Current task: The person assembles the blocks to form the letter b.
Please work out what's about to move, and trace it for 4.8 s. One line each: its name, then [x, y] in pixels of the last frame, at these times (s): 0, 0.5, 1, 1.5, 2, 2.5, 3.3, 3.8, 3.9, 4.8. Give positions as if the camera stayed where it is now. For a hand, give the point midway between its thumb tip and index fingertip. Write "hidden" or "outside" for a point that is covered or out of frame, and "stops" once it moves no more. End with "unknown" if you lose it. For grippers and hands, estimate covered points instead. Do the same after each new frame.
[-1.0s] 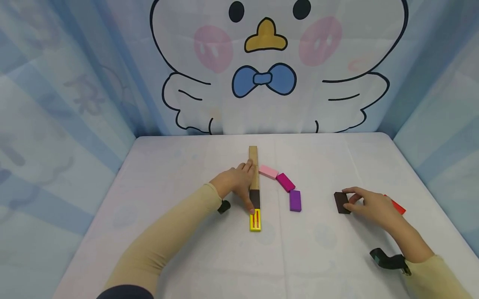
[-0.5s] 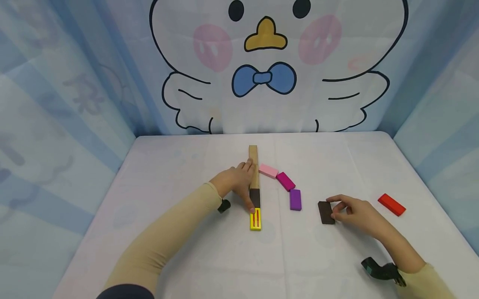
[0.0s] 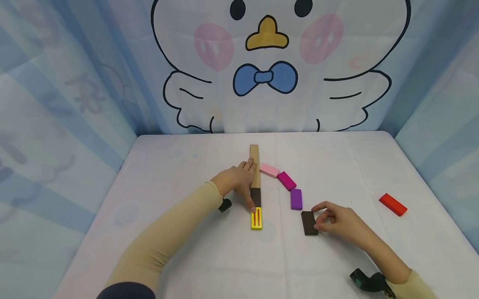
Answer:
dark brown block: [309, 223] [301, 223] [299, 221] [299, 221] [299, 221] [299, 221] [299, 221] [299, 221] [299, 221] hidden
red block: [393, 204] [393, 204] [393, 204] [393, 204] [390, 203] [385, 204] [347, 203] [309, 210] [300, 209] [273, 223]
right hand: [313, 219] [305, 219] [306, 218] [344, 202] [387, 201] [384, 203] [345, 205] [307, 210] [299, 211] [270, 225]

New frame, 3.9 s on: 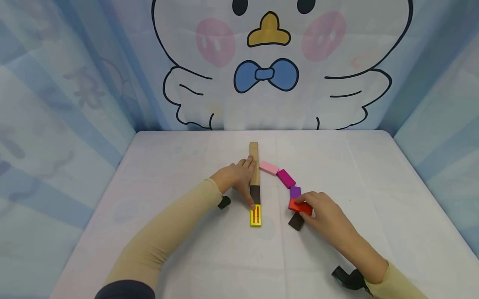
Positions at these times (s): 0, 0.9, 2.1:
red block: [300, 207] [272, 221] [272, 220]
right hand: [299, 209] [270, 222] [306, 219]

